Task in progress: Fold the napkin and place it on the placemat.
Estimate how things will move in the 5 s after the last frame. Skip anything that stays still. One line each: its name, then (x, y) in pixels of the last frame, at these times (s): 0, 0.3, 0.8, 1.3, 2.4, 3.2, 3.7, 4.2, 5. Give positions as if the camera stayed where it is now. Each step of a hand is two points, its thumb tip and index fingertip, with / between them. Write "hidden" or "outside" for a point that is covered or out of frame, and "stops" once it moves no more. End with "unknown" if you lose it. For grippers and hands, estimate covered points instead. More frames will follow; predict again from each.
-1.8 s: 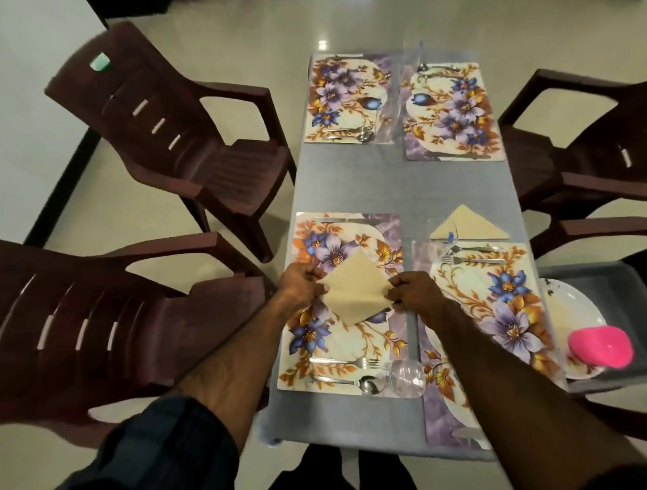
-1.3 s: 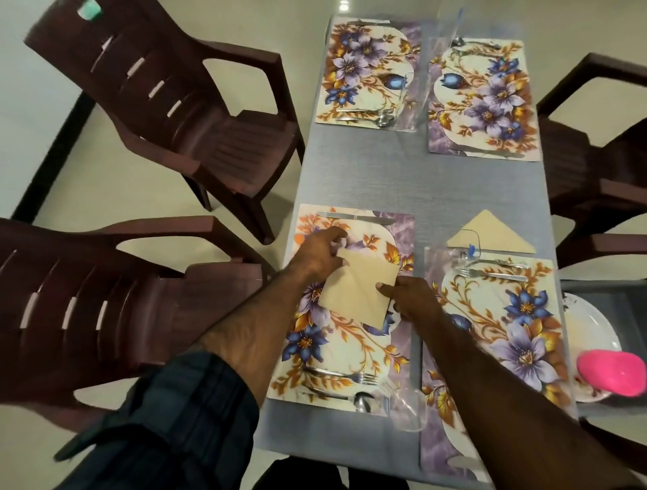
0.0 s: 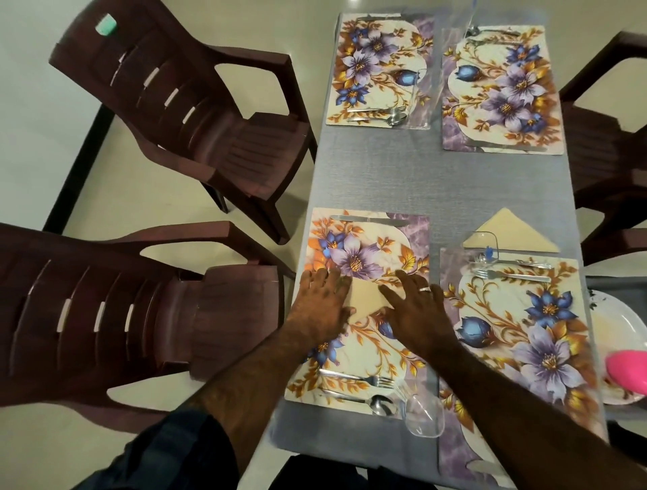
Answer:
beige paper napkin: (365, 296) (360, 296) (358, 297) (356, 299) (367, 283) (378, 262) (373, 262) (372, 262) (377, 261)
left hand: (353, 307)/(346, 276) (353, 308)/(351, 276) (332, 306)/(323, 271) (347, 305)/(347, 275) (344, 280)/(346, 274) (371, 307)/(367, 271) (367, 304)/(361, 271) (364, 282)/(347, 258) (364, 298)/(365, 261)
right hand: (391, 313)/(390, 290) (369, 307)/(367, 280) (391, 318)/(400, 284) (362, 310)/(367, 279) (386, 283)/(387, 279) (383, 307)/(387, 276) (381, 306)/(388, 275) (388, 288)/(399, 265) (403, 298)/(401, 281)

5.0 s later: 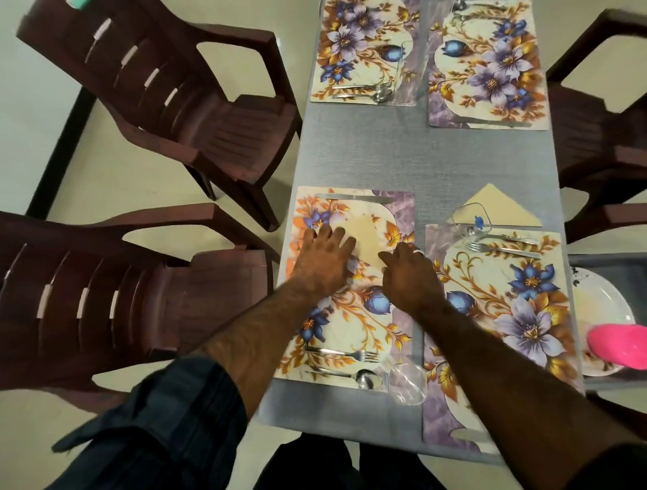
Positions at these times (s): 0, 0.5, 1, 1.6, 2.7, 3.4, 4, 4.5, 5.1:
beige paper napkin: (362, 237) (361, 237) (358, 243) (354, 247) (342, 269) (224, 447) outside (337, 445) (339, 415)
left hand: (349, 275)/(349, 238) (354, 262)/(345, 235) (347, 276)/(345, 248) (327, 264)/(311, 232) (316, 285)/(319, 262) (201, 411)/(208, 444) (275, 451)/(278, 434) (299, 423)/(300, 424) (304, 388)/(296, 398)
right hand: (388, 274)/(386, 258) (386, 277)/(377, 258) (388, 262)/(381, 248) (379, 283)/(396, 247) (383, 243)/(362, 281) (259, 448)/(262, 438) outside/(344, 477) (376, 439)/(379, 438) (379, 401)/(394, 404)

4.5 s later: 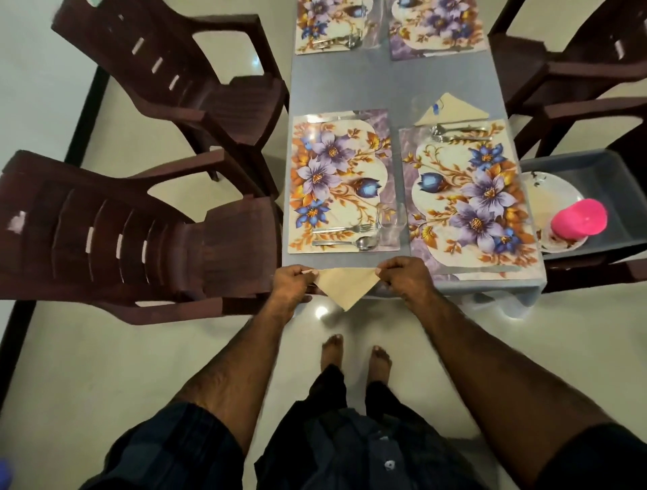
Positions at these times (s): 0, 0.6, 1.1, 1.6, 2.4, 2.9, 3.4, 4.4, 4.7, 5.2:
beige paper napkin: (347, 285) (346, 272) stops
beige paper napkin: (542, 204) (542, 204) (542, 204) (542, 204) (542, 204) (532, 194) (533, 190) (547, 186) (556, 177) (604, 172)
left hand: (315, 275)/(316, 276) (316, 258)/(310, 266) (347, 262)/(339, 269) (592, 260)/(578, 260) (594, 210)/(561, 198) (535, 200)/(521, 198) (537, 195)/(518, 190) (544, 176)/(533, 176) (561, 171)/(555, 168) (602, 160)/(585, 157)
right hand: (376, 275)/(378, 273) (376, 252)/(389, 258) (430, 253)/(437, 258) (636, 282)/(638, 290) outside (543, 196)/(539, 182) (549, 192)/(541, 187) (565, 184)/(563, 184) (571, 169)/(560, 161) (617, 156)/(589, 160)

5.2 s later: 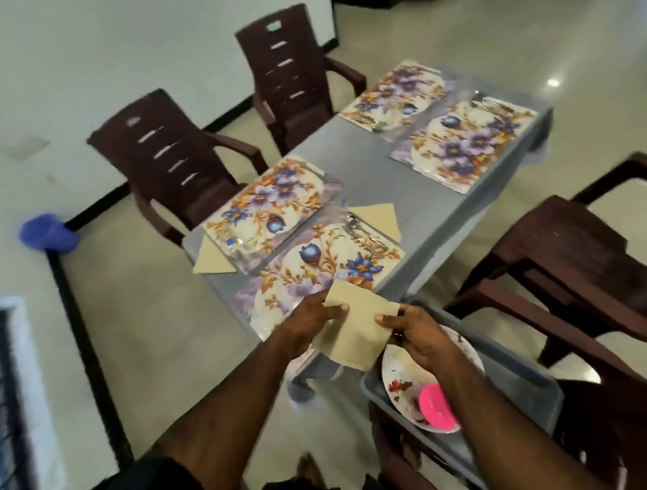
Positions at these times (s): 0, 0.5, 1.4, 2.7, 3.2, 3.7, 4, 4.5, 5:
beige paper napkin: (356, 324) (185, 352) (55, 296) (39, 117) (101, 66) (174, 41) (209, 10) outside outside
left hand: (346, 308)/(349, 301) (160, 344)/(165, 340) (34, 300)/(38, 300) (25, 113)/(29, 113) (92, 59)/(96, 61) (169, 33)/(170, 34) (202, 4)/(207, 4) outside outside
right hand: (375, 322)/(373, 314) (188, 352)/(192, 340) (54, 290)/(64, 291) (43, 110)/(48, 114) (105, 65)/(107, 67) (175, 38)/(180, 41) (209, 4)/(216, 9) outside outside

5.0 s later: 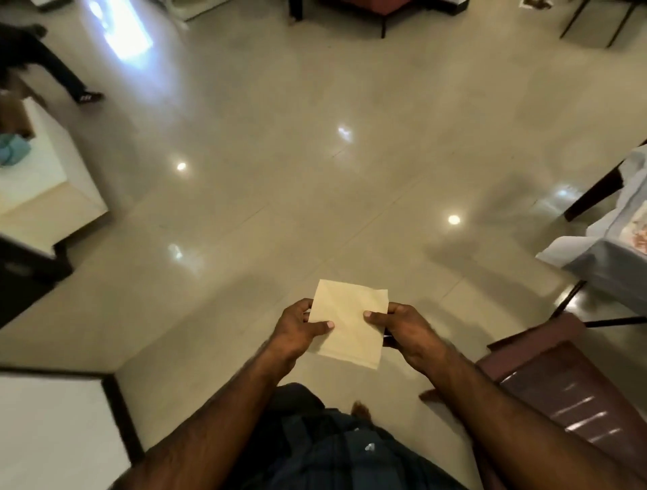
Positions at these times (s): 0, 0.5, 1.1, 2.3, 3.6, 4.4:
beige paper napkin: (349, 322) (453, 204) outside outside outside outside
left hand: (333, 325)/(327, 308) (432, 191)/(437, 181) outside outside outside outside
right hand: (365, 316)/(363, 312) (467, 212)/(469, 210) outside outside outside outside

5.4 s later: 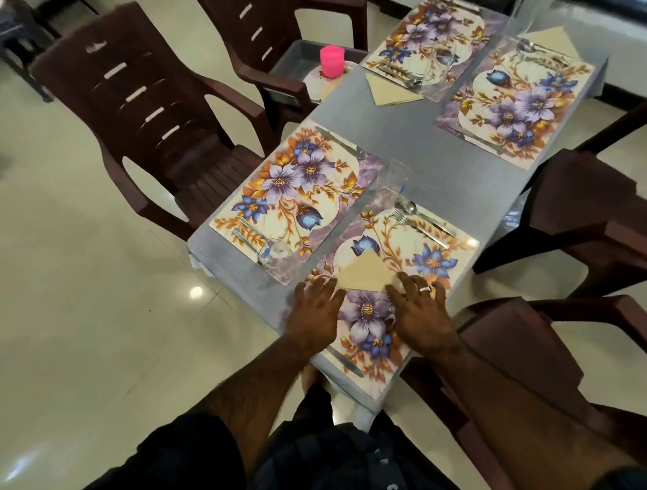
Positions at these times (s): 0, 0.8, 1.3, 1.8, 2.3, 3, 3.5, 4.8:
beige paper napkin: (367, 274) (368, 275) (374, 296) (369, 299) (369, 298) (360, 298) (346, 296) (381, 291)
left hand: (332, 322)/(338, 294) (342, 319)/(321, 281) (361, 294)/(356, 268) (352, 360)/(351, 322) (348, 338)/(346, 308) (334, 321)/(331, 297) (333, 319)/(326, 287) (358, 299)/(353, 288)
right hand: (395, 327)/(395, 293) (408, 321)/(418, 287) (380, 362)/(372, 336) (375, 354)/(374, 319) (394, 345)/(398, 315) (376, 347)/(372, 307) (356, 310)/(361, 275) (401, 306)/(402, 305)

